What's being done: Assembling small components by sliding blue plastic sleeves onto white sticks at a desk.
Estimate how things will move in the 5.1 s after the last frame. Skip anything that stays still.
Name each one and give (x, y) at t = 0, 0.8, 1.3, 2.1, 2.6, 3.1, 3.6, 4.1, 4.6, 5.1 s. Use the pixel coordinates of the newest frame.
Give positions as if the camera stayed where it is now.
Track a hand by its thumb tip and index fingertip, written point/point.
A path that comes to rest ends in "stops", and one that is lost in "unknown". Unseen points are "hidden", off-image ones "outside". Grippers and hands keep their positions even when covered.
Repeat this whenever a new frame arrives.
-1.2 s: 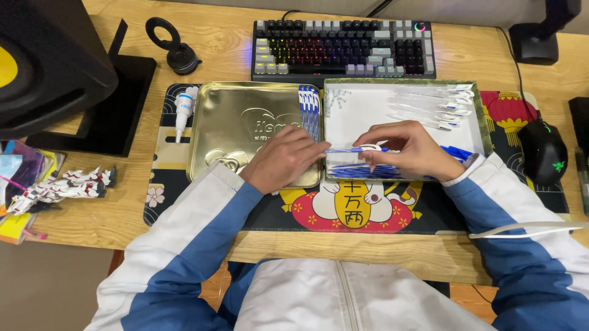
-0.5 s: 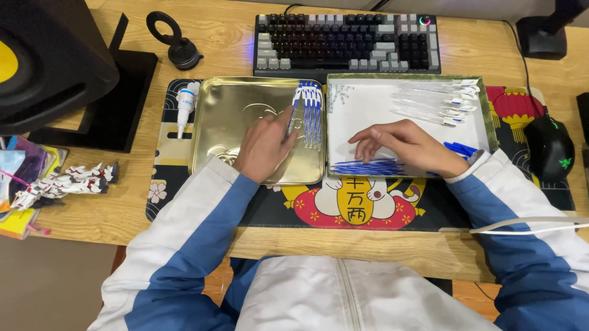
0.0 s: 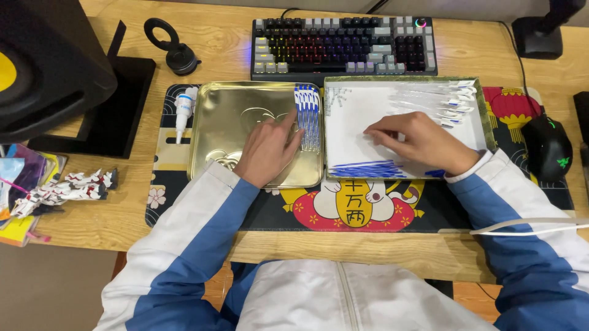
clear pen barrel with white clip: (425, 120) (417, 118) (392, 111) (351, 123) (342, 128) (336, 130) (325, 108) stops
left hand: (302, 133)/(296, 115) (302, 127)/(291, 104) (305, 125)/(300, 113) (309, 130)/(310, 115) (310, 132)/(311, 114) (313, 135)/(326, 116) (303, 126)/(309, 115) stops
right hand: (373, 133)/(365, 132) (417, 121)/(421, 111) (391, 118)/(392, 107) (352, 126)/(350, 122) (347, 130)/(348, 128) (338, 133)/(333, 128) (374, 90)/(355, 94) (342, 133)/(337, 115) (349, 128)/(342, 121) (356, 128)/(352, 121)

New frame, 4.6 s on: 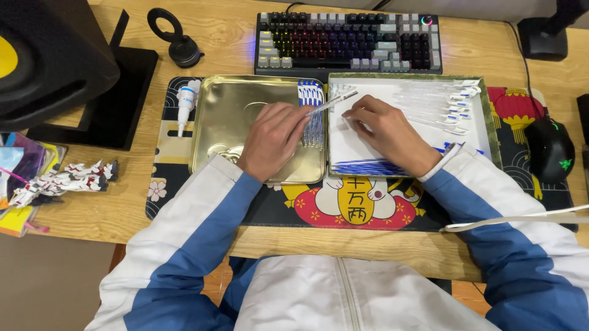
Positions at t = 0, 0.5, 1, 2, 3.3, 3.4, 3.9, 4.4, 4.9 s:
clear pen barrel with white clip: (329, 104) (330, 105) (330, 105) (331, 107) (338, 112) (338, 112) (333, 110) stops
right hand: (353, 124)/(346, 118) (359, 124)/(356, 118) (361, 126)/(360, 119) (357, 109)/(356, 98) (367, 94)/(367, 93) (367, 95)/(368, 92) (354, 122)/(350, 86) (344, 168)/(345, 159) (343, 163)/(344, 160)

